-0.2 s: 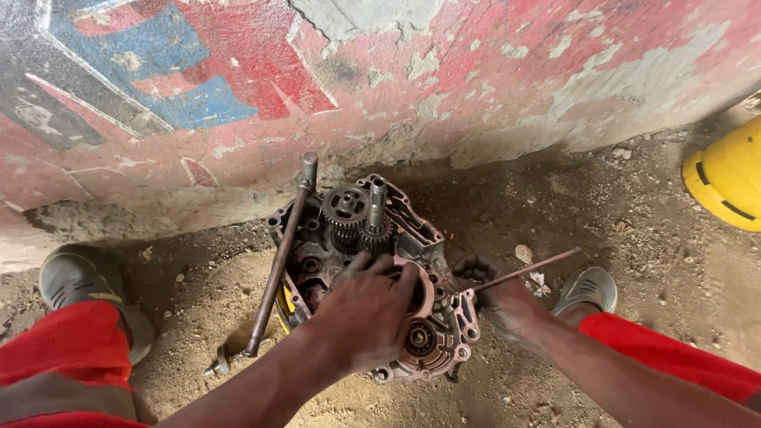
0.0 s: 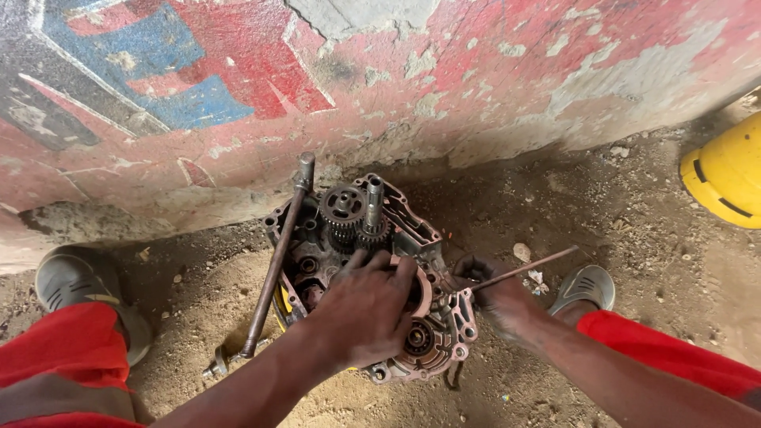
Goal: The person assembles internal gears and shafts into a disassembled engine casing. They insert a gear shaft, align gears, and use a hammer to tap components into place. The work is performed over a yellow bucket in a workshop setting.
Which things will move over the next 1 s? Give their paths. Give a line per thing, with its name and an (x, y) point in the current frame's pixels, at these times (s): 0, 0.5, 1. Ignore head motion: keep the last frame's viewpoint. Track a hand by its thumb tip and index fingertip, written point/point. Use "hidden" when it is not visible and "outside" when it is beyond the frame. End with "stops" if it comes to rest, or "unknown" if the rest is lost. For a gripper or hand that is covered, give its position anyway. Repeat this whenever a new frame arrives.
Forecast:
dark timing chain: (454, 374) (485, 323) (504, 338)
left hand: (416, 322)/(416, 285) (400, 320)/(387, 314) (377, 298)/(396, 290)

